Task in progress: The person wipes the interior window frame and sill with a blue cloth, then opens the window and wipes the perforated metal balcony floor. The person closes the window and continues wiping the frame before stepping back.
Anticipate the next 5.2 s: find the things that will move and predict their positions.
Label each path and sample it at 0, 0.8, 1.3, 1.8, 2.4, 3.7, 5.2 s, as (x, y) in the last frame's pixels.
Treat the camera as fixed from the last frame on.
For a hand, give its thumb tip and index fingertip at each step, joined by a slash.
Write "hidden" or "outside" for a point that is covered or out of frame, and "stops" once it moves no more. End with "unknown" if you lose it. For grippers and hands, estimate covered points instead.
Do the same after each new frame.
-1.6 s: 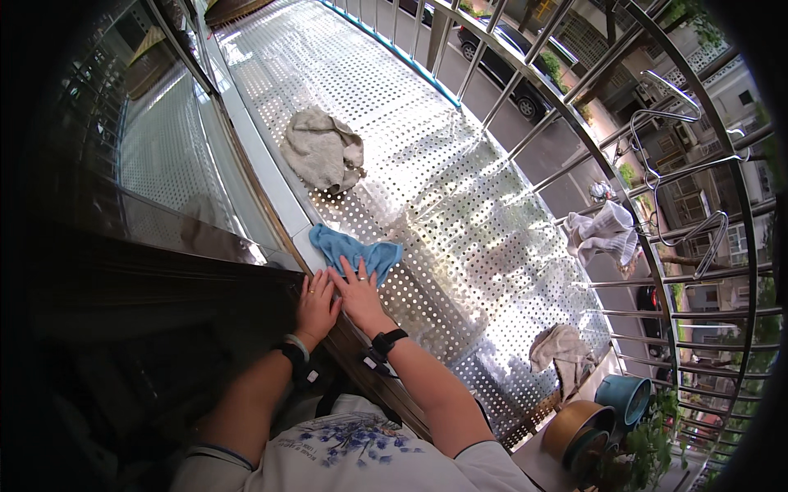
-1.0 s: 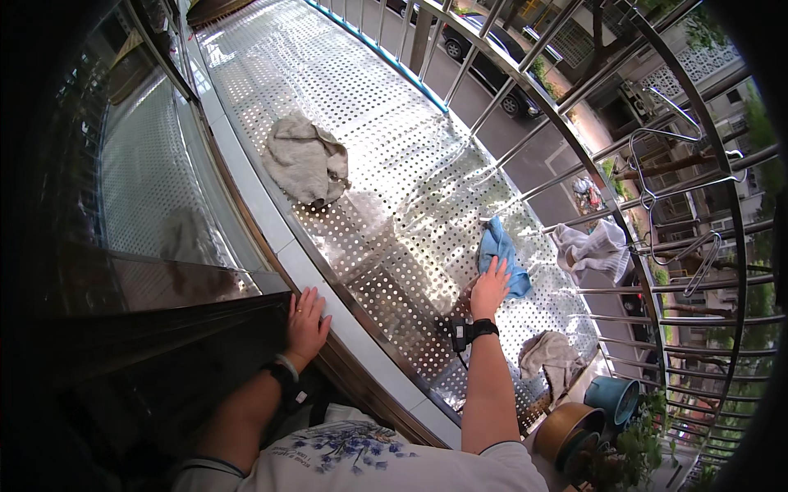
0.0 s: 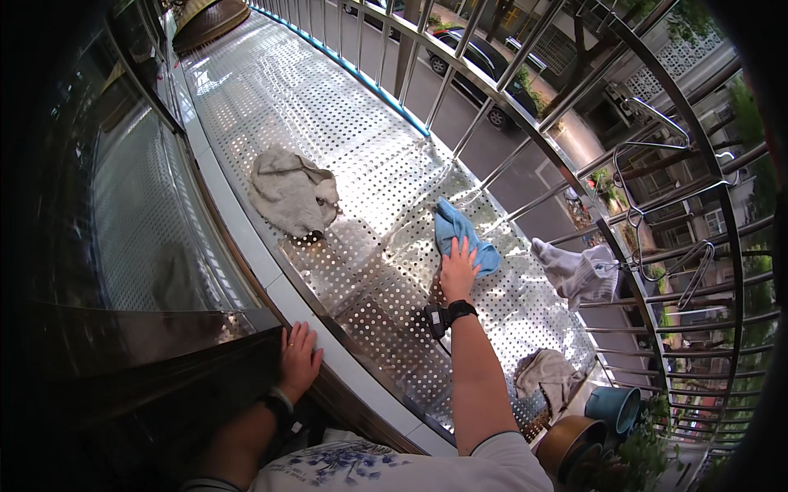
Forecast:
blue cloth: (462, 237) (381, 229) (496, 234) (483, 274) (488, 360) (520, 438) (524, 432)
left hand: (320, 352)/(314, 333) (364, 299)/(355, 269) (362, 300)/(354, 271) (361, 296)/(352, 268) (357, 287)/(350, 261) (474, 348)/(494, 332) (429, 360)/(438, 334)
right hand: (444, 259)/(454, 241) (359, 262)/(357, 241) (471, 246)/(484, 233) (451, 289)/(466, 275) (452, 370)/(468, 360) (500, 440)/(515, 442) (502, 423)/(518, 425)

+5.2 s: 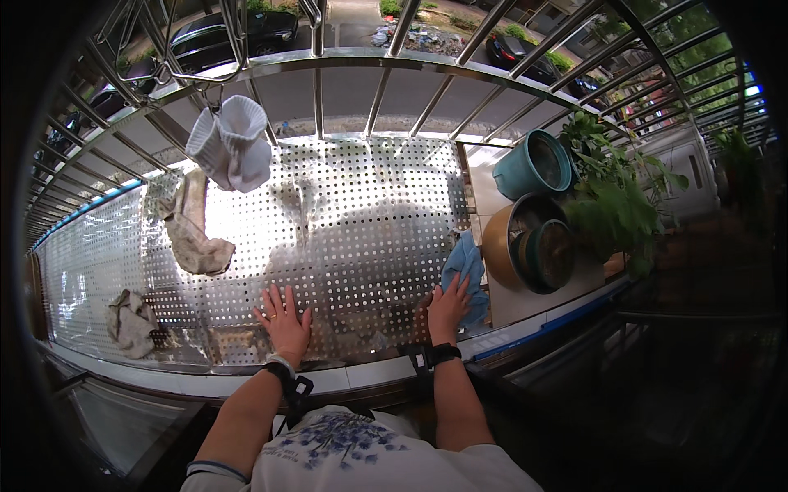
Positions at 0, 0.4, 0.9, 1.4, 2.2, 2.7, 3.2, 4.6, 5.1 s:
blue cloth: (467, 273) (461, 195) (339, 241) (442, 211) (398, 161) (419, 155) (425, 148) (439, 169) (274, 229)
left hand: (306, 312)/(286, 288) (308, 315)/(287, 291) (308, 315)/(288, 291) (309, 312)/(289, 288) (344, 290)/(326, 254) stops
right hand: (436, 286)/(455, 273) (434, 205)/(455, 194) (318, 276)/(326, 249) (419, 233)/(429, 216) (394, 191)/(394, 172) (392, 174)/(395, 157) (427, 169)/(419, 155) (453, 183)/(457, 186) (292, 248)/(275, 235)

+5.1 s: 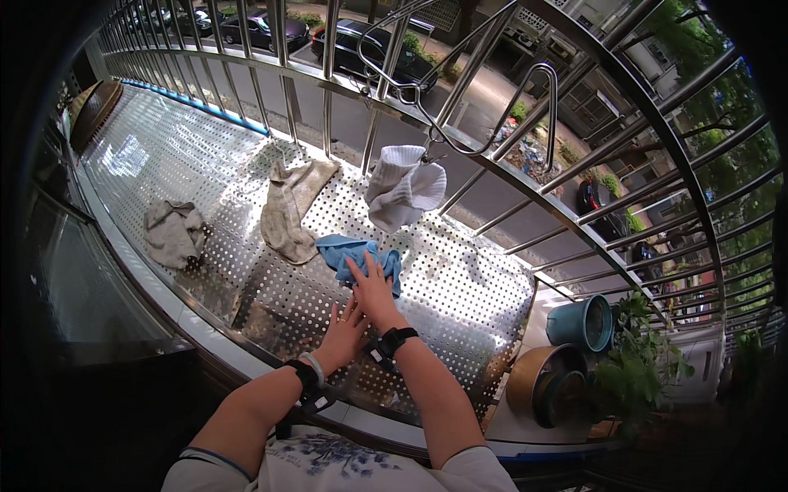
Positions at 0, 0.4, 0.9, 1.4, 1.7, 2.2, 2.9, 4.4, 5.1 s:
blue cloth: (358, 260) (453, 240) (402, 285) (362, 323) (428, 347) (279, 350) (198, 395) (197, 408) (288, 469)
sliding window pane with latch handle and red decal: hidden (56, 300) (56, 300) (56, 300) (56, 300) (56, 300) (56, 300) hidden (100, 251)
left hand: (365, 343)/(372, 316) (332, 346)/(332, 324) (305, 353)/(303, 338) (234, 366)/(228, 351) (214, 364)/(208, 351) (196, 386)/(191, 373) (206, 408)/(190, 379) (190, 402)/(179, 381) (281, 466)/(275, 443)
right hand: (363, 284)/(357, 265) (442, 253)/(440, 234) (392, 305)/(389, 290) (369, 342)/(359, 333) (414, 358)/(417, 346) (289, 376)/(280, 365) (196, 398)/(192, 381) unknown

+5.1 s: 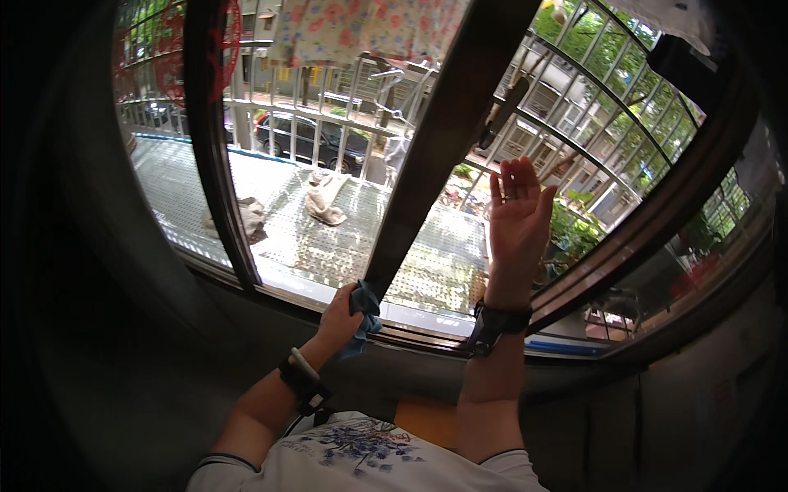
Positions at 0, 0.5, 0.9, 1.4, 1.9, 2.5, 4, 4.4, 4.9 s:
blue cloth: (363, 315) (408, 331) (436, 340) (407, 330) (414, 333) (383, 337) (278, 274) (273, 279) (273, 281)
sliding window pane with latch handle and red decal: (302, 129) (354, 146) (421, 164) (464, 179) (428, 170) (316, 122) (163, 107) (166, 94) (162, 100)
sliding window pane with red horse decal: (166, 129) (166, 129) (166, 129) (166, 129) (166, 129) (166, 129) (166, 129) (166, 129) (178, 100)
left hand: (358, 311)/(355, 283) (403, 325)/(405, 298) (428, 339)/(436, 308) (400, 325)/(406, 299) (403, 334)/(411, 313) (376, 330)/(386, 312) (265, 268)/(252, 241) (258, 264)/(243, 237) (257, 262)/(241, 238)
right hand: (556, 187)/(521, 159) (545, 273)/(529, 263) (482, 287)/(471, 283) (514, 296)/(513, 290) (509, 294)/(520, 278) (413, 268)/(422, 241) (250, 191)/(249, 182) (239, 172)/(224, 184) (252, 177)/(235, 187)

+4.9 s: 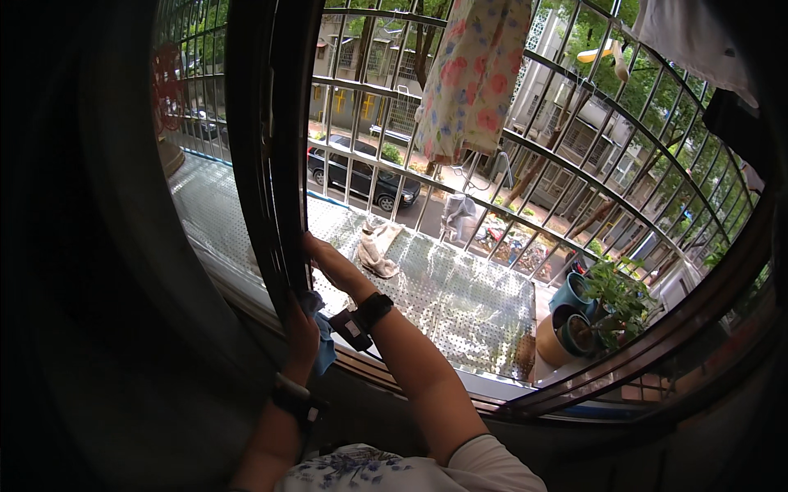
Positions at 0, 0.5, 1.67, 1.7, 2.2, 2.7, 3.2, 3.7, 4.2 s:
blue cloth: (320, 335) (320, 334) (525, 392) (527, 393) (536, 400) (517, 398) (499, 459) outside outside
sliding window pane with latch handle and red decal: (209, 141) (204, 155) (210, 121) (210, 121) (210, 121) hidden hidden hidden hidden
sliding window pane with red horse decal: (228, 141) (316, 172) (538, 215) (539, 217) (532, 226) (546, 235) (511, 267) stops
left hand: (305, 314)/(290, 288) (300, 309)/(283, 281) (520, 384)/(541, 361) (523, 384)/(543, 362) (539, 387)/(555, 365) (523, 380)/(542, 361) (514, 446)/(518, 451) outside outside
right hand: (308, 233)/(288, 238) (382, 293)/(373, 279) (561, 373)/(583, 360) (561, 374)/(581, 361) (558, 375)/(575, 359) (553, 384)/(571, 368) (563, 450)/(556, 425) outside/(558, 488) outside

